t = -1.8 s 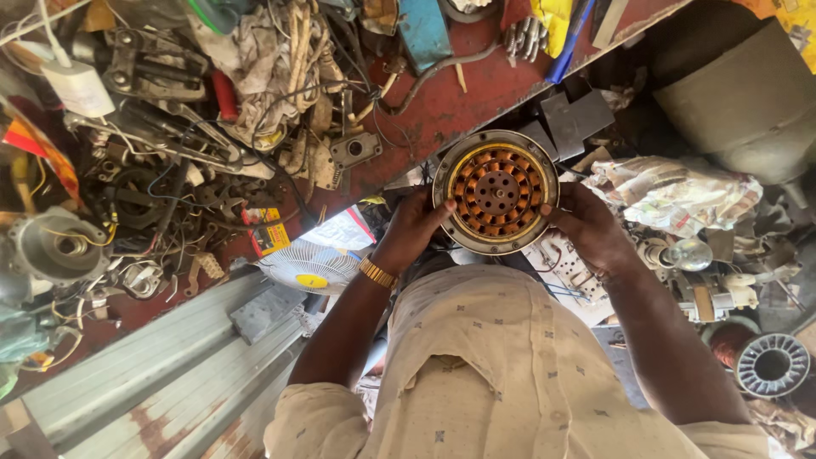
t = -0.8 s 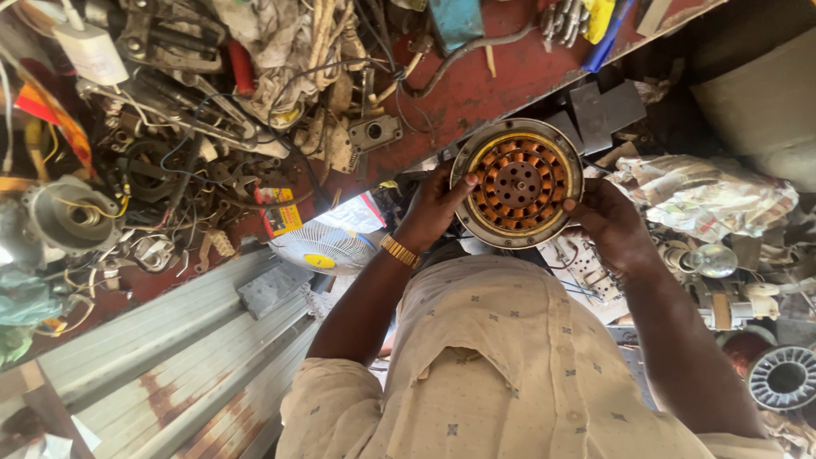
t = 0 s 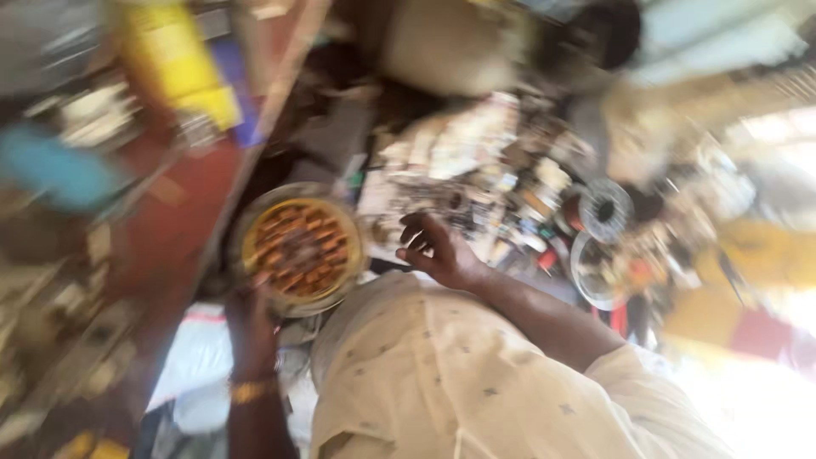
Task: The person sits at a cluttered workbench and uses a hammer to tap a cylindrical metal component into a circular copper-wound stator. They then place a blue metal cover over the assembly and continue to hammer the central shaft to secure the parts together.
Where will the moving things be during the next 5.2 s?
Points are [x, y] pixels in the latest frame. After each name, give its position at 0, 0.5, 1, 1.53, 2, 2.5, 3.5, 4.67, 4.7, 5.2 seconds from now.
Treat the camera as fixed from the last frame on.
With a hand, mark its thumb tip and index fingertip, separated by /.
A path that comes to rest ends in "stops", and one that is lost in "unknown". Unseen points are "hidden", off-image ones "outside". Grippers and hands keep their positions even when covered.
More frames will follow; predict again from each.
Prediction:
copper-wound stator in round housing: [300, 250] [304, 244] [286, 248] [296, 252] [304, 251] [305, 252] [317, 249] stops
hammer: hidden [641, 322] [641, 322] [641, 322] [641, 322] [641, 322] hidden [651, 315] [649, 312] [612, 289]
cylindrical metal sleeve: hidden hidden hidden hidden hidden hidden hidden [667, 298] [667, 299] [564, 258]
crumpled stained paper: [644, 268] [644, 268] [644, 268] [644, 268] [644, 268] [650, 260] [725, 278] [791, 279] [791, 279] hidden
left hand: [265, 285]/[265, 283] [285, 282]/[269, 261] [256, 294]/[245, 269] [262, 276]/[257, 242] [283, 290]/[257, 268] [282, 282]/[259, 253] [281, 275]/[258, 267] [661, 308]/[659, 299] [661, 310]/[660, 300] [573, 282]/[566, 252]
right hand: [409, 253]/[410, 227] [553, 307]/[562, 301] [543, 294]/[552, 284] [627, 313]/[637, 313] [582, 292]/[594, 275] [620, 276]/[652, 258] [681, 274]/[705, 263] [641, 335]/[669, 325] [638, 338]/[664, 323] [625, 297]/[635, 296]

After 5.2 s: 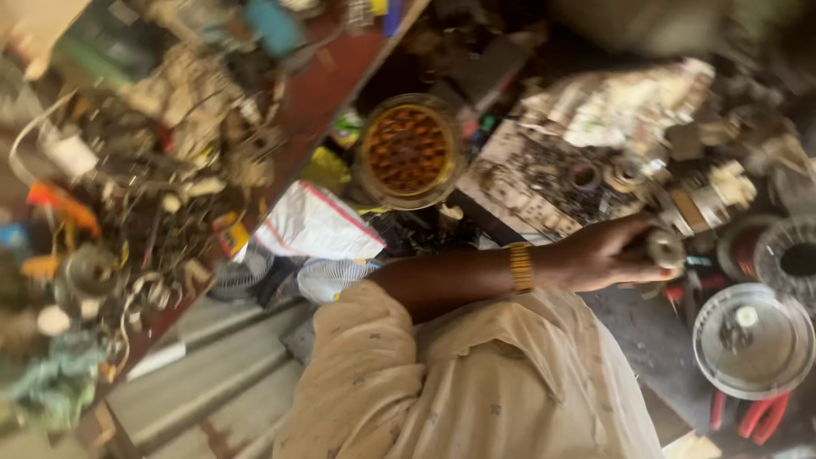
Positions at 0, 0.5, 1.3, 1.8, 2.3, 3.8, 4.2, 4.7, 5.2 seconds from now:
copper-wound stator in round housing: [409, 150] [409, 150] [397, 152] [379, 148] [395, 141] [390, 147] [405, 150] stops
hammer: [749, 354] [643, 252] [629, 261] [593, 181] [671, 213] [570, 160] [475, 117] [420, 127] [434, 115]
cylindrical metal sleeve: [662, 249] [371, 148] [400, 144] [394, 145] [394, 145] [393, 144] [409, 143] [404, 145] [412, 143]
left hand: [660, 278]/[671, 246] [398, 162]/[373, 133] [416, 159]/[388, 123] [395, 182]/[366, 154] [424, 184]/[415, 171] [409, 165]/[368, 125] [415, 163]/[392, 124] [414, 161]/[391, 127] [415, 161]/[396, 132]
right hand: [769, 372]/[787, 379] [595, 318]/[606, 318] [594, 256]/[609, 236] [548, 215]/[563, 195] [631, 244]/[640, 237] [549, 197]/[558, 196] [457, 163]/[461, 128] [421, 161]/[418, 132] [423, 155]/[432, 139]

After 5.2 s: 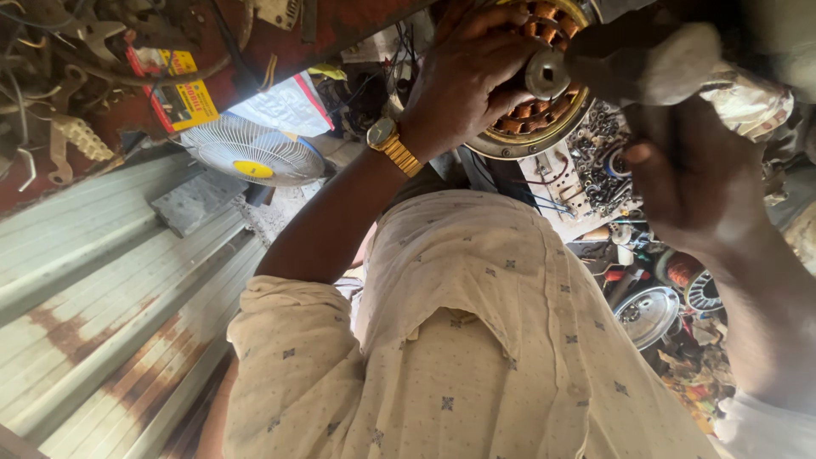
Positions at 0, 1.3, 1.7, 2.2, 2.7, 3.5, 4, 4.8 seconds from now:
hammer: [648, 74] [598, 75] [697, 66] [667, 70] [609, 77] [733, 86] [667, 62] [713, 58]
right hand: [630, 143]/[640, 117] [607, 141]/[622, 99] [665, 149]/[674, 119] [648, 146]/[657, 124] [624, 148]/[634, 117] [686, 159]/[702, 118] [658, 149]/[661, 133] [695, 134]/[705, 120]

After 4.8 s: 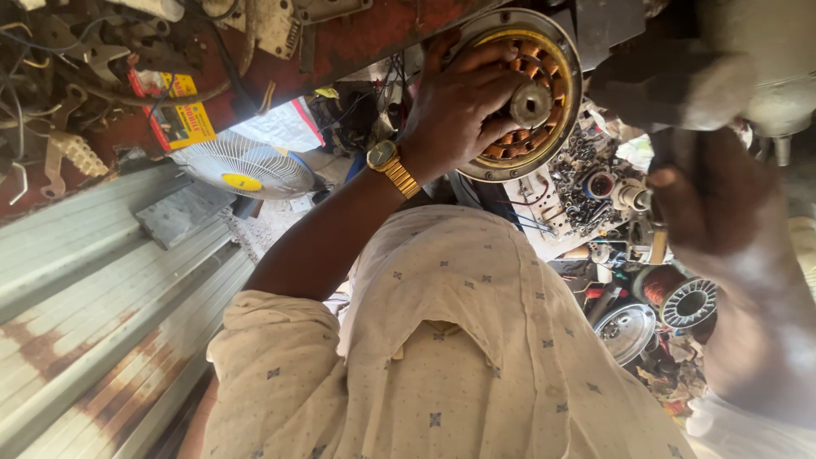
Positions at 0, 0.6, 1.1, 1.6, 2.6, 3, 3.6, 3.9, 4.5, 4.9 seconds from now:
hammer: [676, 99] [757, 210] [686, 254] [681, 225] [568, 127] [574, 131] [573, 129] [591, 135] [619, 144] [641, 156]
cylindrical metal sleeve: [529, 105] [523, 106] [508, 113] [510, 116] [514, 119] [518, 115] stops
right hand: [661, 166]/[670, 153] [723, 250]/[727, 228] [660, 288]/[661, 272] [656, 264]/[659, 247] [588, 189]/[600, 142] [597, 198]/[602, 171] [593, 185]/[599, 149] [611, 196]/[619, 173] [623, 199]/[625, 171] [626, 205]/[628, 190]

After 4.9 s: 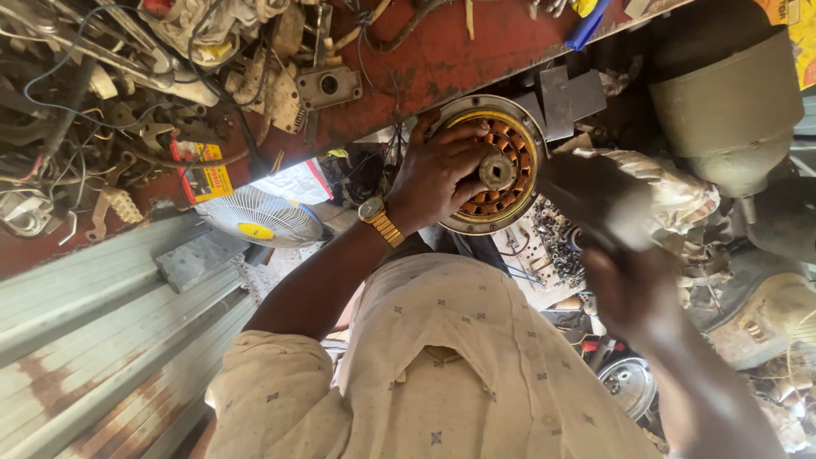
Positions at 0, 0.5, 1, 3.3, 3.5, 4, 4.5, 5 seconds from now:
hammer: [597, 207] [638, 250] [598, 330] hidden outside outside stops
cylindrical metal sleeve: [496, 171] [492, 172] [494, 172] [598, 310] [595, 336] [592, 353] [568, 356] hidden
left hand: [484, 191]/[490, 154] [485, 189]/[490, 156] [490, 188]/[499, 158] [599, 327]/[580, 304] [593, 352]/[578, 325] [590, 359]/[598, 343] [566, 341]/[575, 334] [554, 354]/[551, 345]
right hand: [589, 250]/[592, 236] [631, 293]/[626, 263] [589, 354]/[600, 340] unknown

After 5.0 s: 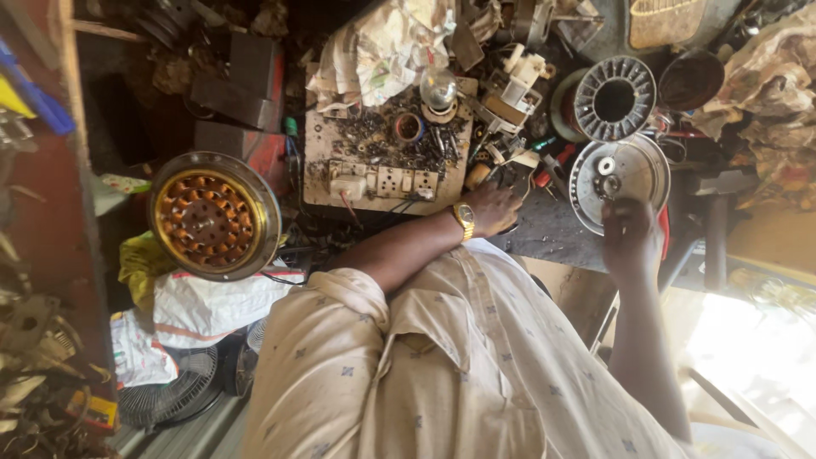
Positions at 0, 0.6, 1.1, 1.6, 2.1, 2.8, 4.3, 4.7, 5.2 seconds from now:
left hand: [516, 219]/[511, 212] [474, 200]/[462, 179] [353, 223]/[334, 177] [263, 292]/[257, 266] [172, 296]/[171, 281] [183, 262]/[202, 256] [173, 269]/[188, 250] [169, 259]/[191, 247] [173, 261]/[187, 247]
right hand: [607, 209]/[616, 207] [493, 203]/[506, 163] outside outside [378, 166]/[356, 158] [340, 215]/[333, 200] [343, 228]/[335, 210] [296, 242]/[285, 221] [258, 244]/[243, 226]

